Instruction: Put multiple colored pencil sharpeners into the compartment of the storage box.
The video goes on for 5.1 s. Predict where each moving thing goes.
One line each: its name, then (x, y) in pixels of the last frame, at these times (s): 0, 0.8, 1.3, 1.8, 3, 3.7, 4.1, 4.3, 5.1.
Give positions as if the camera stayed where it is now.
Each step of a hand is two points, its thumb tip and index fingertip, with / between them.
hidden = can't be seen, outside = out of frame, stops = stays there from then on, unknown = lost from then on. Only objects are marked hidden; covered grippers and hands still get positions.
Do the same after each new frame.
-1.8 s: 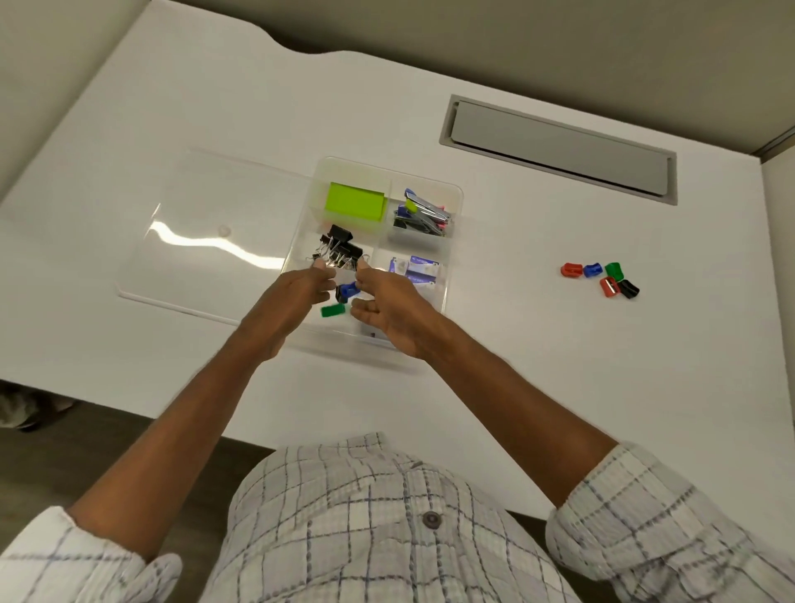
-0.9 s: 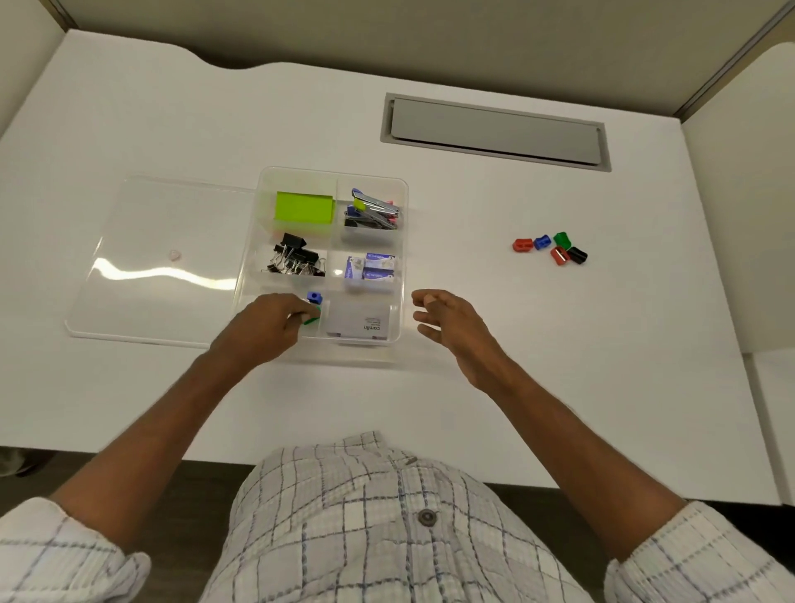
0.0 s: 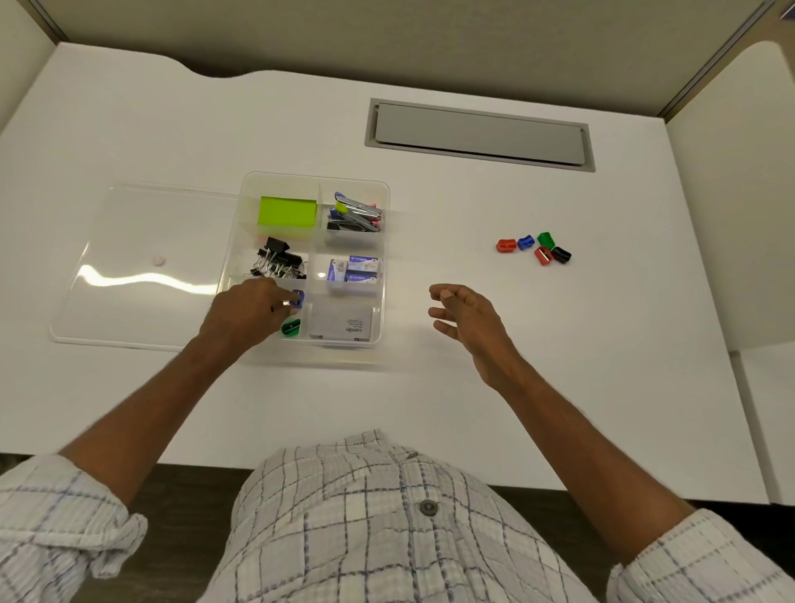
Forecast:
red pencil sharpener: (506, 245) (506, 245) (510, 246) (499, 258) hidden (346, 294) (247, 295) (241, 296) (263, 298)
orange-red pencil sharpener: (543, 256) (543, 256) (542, 263) (569, 283) (531, 295) (419, 299) (321, 299) (295, 297) (290, 302)
blue pencil sharpener: (525, 242) (525, 242) (525, 242) (525, 242) (504, 259) (357, 282) (257, 285) (253, 282) (245, 297)
black pencil sharpener: (560, 255) (560, 255) (560, 255) (563, 254) (531, 279) (415, 277) (311, 286) (282, 299) (269, 318)
left hand: (292, 306)/(298, 299) (477, 272)/(480, 254) (512, 262)/(511, 245) (504, 260)/(503, 253) (511, 248)/(510, 252) (347, 270)/(364, 271) (264, 288)/(264, 281) (256, 280)/(251, 281) (333, 280)/(336, 261)
right hand: (448, 293)/(433, 290) (544, 273)/(550, 253) (544, 274)/(551, 268) (568, 287)/(569, 266) (543, 278)/(533, 278) (417, 273)/(403, 280) (302, 277)/(295, 282) (289, 283)/(274, 270) (398, 271)/(384, 253)

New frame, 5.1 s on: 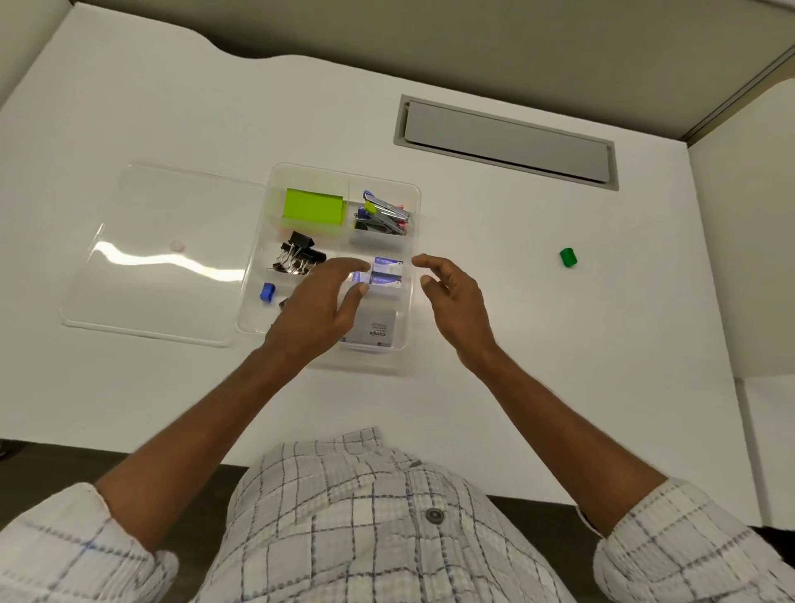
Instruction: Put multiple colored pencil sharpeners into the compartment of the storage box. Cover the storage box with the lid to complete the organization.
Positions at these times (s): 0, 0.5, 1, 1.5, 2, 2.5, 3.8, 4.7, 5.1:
green pencil sharpener: (568, 257) (568, 257) (568, 257) (558, 269) (528, 289) (462, 292) (272, 314) stops
clear plastic box lid: (175, 249) (175, 249) (175, 249) (175, 249) (175, 249) (175, 249) (175, 249) (183, 253) (143, 226)
left hand: (367, 285)/(370, 265) (513, 283)/(517, 254) (537, 290)/(535, 258) (508, 298)/(501, 265) (504, 309)/(498, 279) (470, 302)/(467, 286) (228, 298)/(222, 271) (59, 279)/(53, 276) (3, 248)/(11, 243)
right hand: (433, 280)/(420, 261) (545, 285)/(542, 268) (577, 274)/(579, 255) (573, 277)/(561, 264) (537, 296)/(536, 281) (480, 288)/(470, 289) (264, 283)/(255, 274) (147, 353)/(196, 319) (127, 348)/(169, 295)

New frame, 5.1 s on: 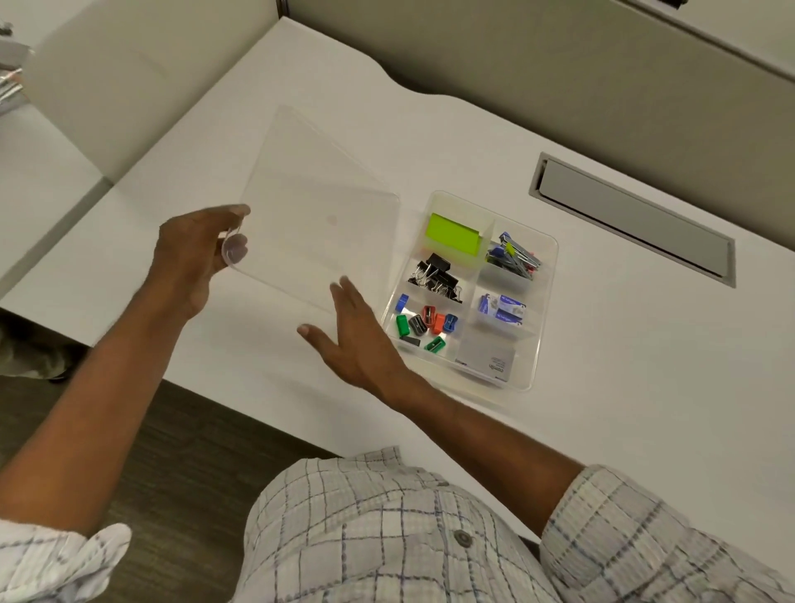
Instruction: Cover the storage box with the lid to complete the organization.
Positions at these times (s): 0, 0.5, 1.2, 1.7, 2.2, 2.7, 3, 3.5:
clear plastic box lid: (325, 219) (383, 188) (479, 281) (479, 284) (477, 285) (477, 283) (471, 286) (465, 286)
left hand: (240, 213)/(246, 210) (408, 208)/(392, 196) (412, 324)/(404, 301) (410, 298)/(396, 270) (406, 304)/(395, 299) (424, 249)/(403, 237) (447, 191)/(436, 197) (448, 195)/(433, 198)
right hand: (306, 325)/(339, 286) (421, 270)/(428, 240) (552, 361)/(553, 359) (518, 376)/(527, 388) (529, 375)/(527, 377) (551, 305)/(549, 309) (557, 233)/(557, 242) (555, 245)/(558, 245)

